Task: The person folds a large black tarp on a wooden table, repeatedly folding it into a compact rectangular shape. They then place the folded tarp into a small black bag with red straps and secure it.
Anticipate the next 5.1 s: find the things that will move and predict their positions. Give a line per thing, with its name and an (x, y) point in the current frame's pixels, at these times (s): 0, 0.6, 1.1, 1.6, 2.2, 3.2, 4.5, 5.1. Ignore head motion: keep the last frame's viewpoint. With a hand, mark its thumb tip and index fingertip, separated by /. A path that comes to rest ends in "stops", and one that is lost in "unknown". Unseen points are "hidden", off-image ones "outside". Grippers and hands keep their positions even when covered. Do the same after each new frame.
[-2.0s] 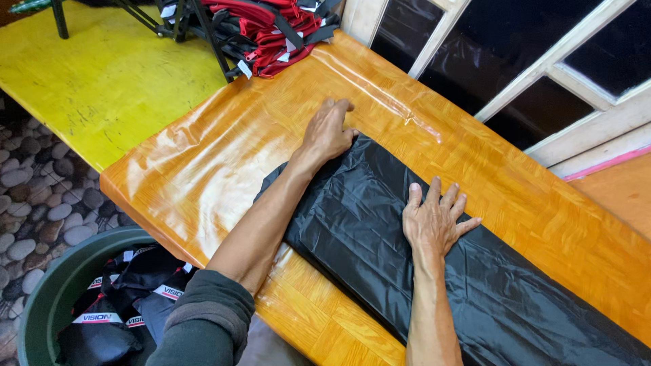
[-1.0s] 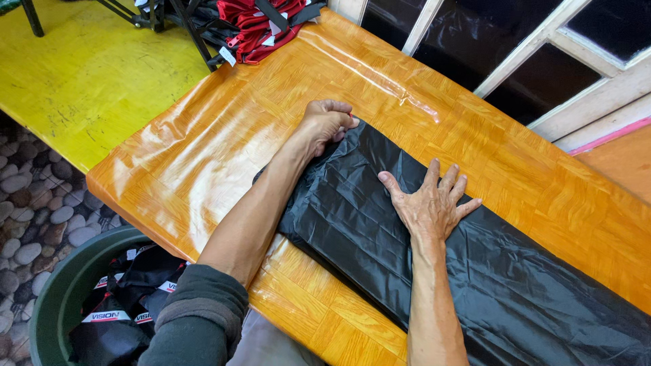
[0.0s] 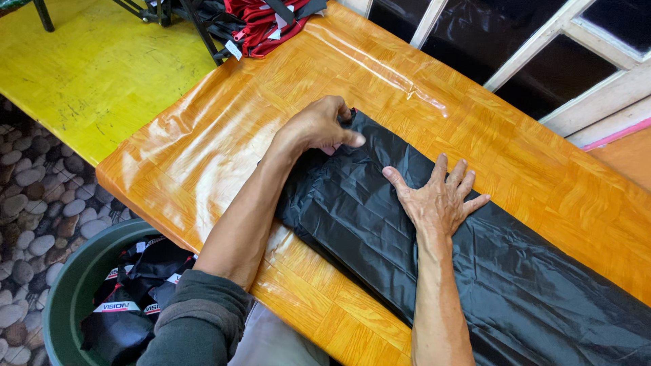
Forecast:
black tarp: (473, 266) (464, 258) (463, 261) (464, 262) (465, 261) (472, 270) (445, 256) (443, 257)
left hand: (363, 144)/(349, 126) (298, 137)/(279, 140) (254, 195)/(259, 183) (244, 184)/(245, 171) (263, 168)/(253, 151) (400, 171)/(377, 132) (421, 266)/(414, 190) outside/(480, 299)
right hand: (389, 170)/(442, 162) (387, 173)/(442, 163) (386, 176)/(443, 165) (390, 173)/(444, 163) (389, 172)/(443, 164) (399, 175)/(448, 163) (596, 338)/(648, 329) (596, 341)/(641, 332)

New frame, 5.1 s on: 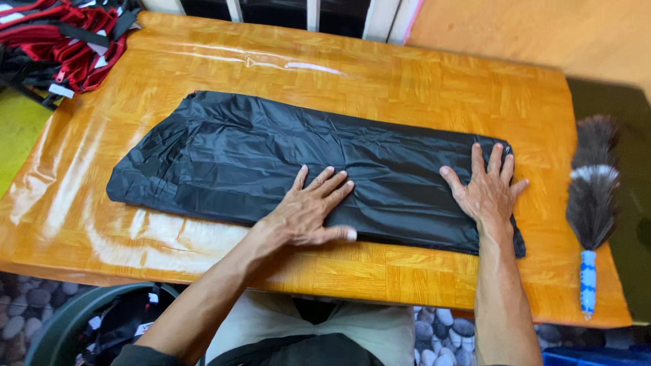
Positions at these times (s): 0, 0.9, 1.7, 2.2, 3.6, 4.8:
black tarp: (320, 173) (319, 164) (320, 188) (320, 198) (341, 200) (252, 211)
left hand: (353, 243)/(354, 187) (354, 243)/(358, 197) (353, 240)/(350, 205) (344, 244)/(350, 214) (288, 219)/(279, 199) (307, 239)/(297, 187)
right hand: (446, 174)/(475, 153) (348, 148)/(353, 131) (358, 202)/(357, 207) (364, 234)/(354, 224) (352, 240)/(351, 223) (382, 190)/(406, 153)

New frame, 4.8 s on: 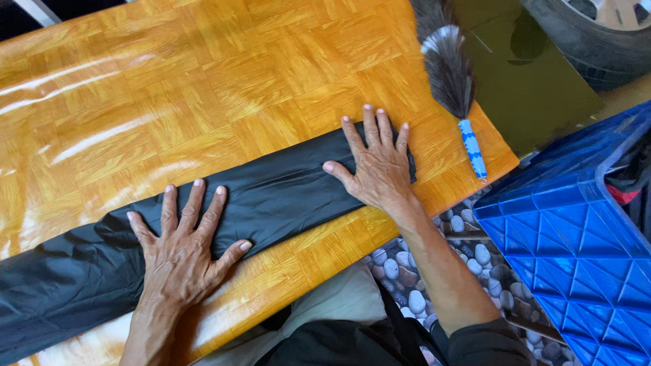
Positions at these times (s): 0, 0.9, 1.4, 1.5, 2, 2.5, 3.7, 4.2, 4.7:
black tarp: (173, 239) (285, 196) (281, 195) (274, 198) (250, 198) (263, 197) (266, 195) (274, 189) (274, 202)
left hand: (248, 250)/(224, 195) (190, 199)/(132, 164) (195, 199)/(135, 163) (196, 201)/(135, 163) (348, 217)/(356, 168) (350, 227)/(369, 183) (164, 207)/(120, 160) (163, 206)/(128, 156) (161, 209)/(135, 164)
right hand: (327, 171)/(346, 121) (414, 180)/(446, 140) (415, 185)/(445, 145) (411, 186)/(442, 147) (401, 192)/(440, 148) (337, 204)/(359, 148) unknown

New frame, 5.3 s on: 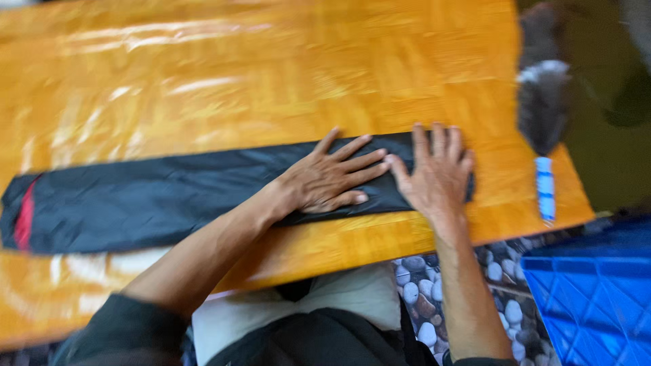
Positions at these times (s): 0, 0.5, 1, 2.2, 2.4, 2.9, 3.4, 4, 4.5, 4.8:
black tarp: (234, 191) (241, 187) (230, 196) (168, 204) (165, 204) (173, 202) (167, 203) (161, 203) stops
left hand: (366, 204)/(387, 173) (359, 206)/(380, 174) (362, 208)/(384, 174) (349, 218)/(337, 185) (357, 224)/(361, 166) (346, 154)/(350, 149) (346, 159)/(349, 150) (344, 157)/(348, 147) (345, 151)/(351, 142) (345, 151)/(352, 140)
right hand: (390, 164)/(418, 132) (434, 237)/(423, 221) (415, 164)/(411, 181) (377, 198)/(357, 163) (375, 207)/(348, 165) (382, 219)/(338, 198) (324, 213)/(344, 179) (321, 200)/(319, 199) (314, 197)/(312, 200) (316, 212)/(295, 203)

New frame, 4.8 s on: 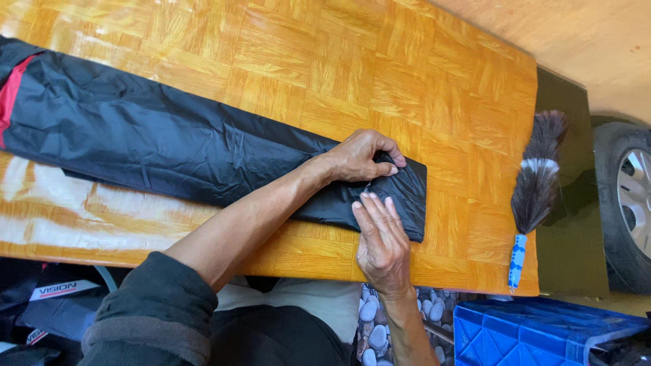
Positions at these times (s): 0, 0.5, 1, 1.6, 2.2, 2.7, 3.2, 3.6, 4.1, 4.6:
black tarp: (198, 145) (210, 151) (239, 155) (238, 158) (224, 154) (200, 148) (165, 135) (161, 140) (168, 146) (188, 150)
left hand: (398, 175)/(407, 168) (394, 179)/(399, 171) (388, 190)/(408, 177) (371, 216)/(385, 180) (364, 211)/(382, 177) (356, 208)/(379, 175) (351, 196)/(351, 187) (306, 144)/(326, 141) (316, 148)/(326, 137) (311, 148)/(328, 121)
right hand: (366, 225)/(353, 210) (384, 193)/(404, 166) (375, 197)/(389, 170) (406, 190)/(414, 169) (393, 212)/(452, 204) (370, 194)/(404, 190) (349, 208)/(382, 174) (343, 241)/(340, 182) (335, 238)/(323, 183) (317, 173)/(332, 139)

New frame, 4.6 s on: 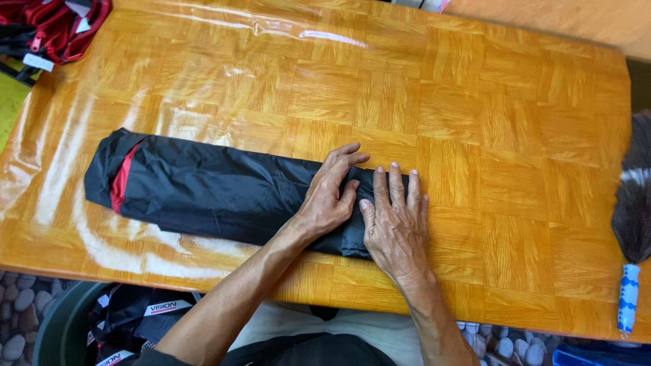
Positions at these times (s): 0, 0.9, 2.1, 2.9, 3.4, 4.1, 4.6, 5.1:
black tarp: (249, 196) (258, 199) (251, 201) (246, 200) (268, 186) (266, 184) (275, 200) (297, 201)
left hand: (356, 186)/(369, 159) (360, 244)/(365, 191) (361, 248)/(369, 193) (358, 240)/(364, 190) (354, 271)/(377, 210) (356, 267)/(370, 207) (379, 267)/(383, 205) (273, 247)/(222, 237)
right hand: (364, 208)/(377, 174) (416, 191)/(418, 170) (360, 175)/(368, 178) (357, 174)/(357, 176) (375, 197)/(381, 206) (359, 240)/(384, 203) (370, 210)/(377, 189) (369, 211)/(379, 183)

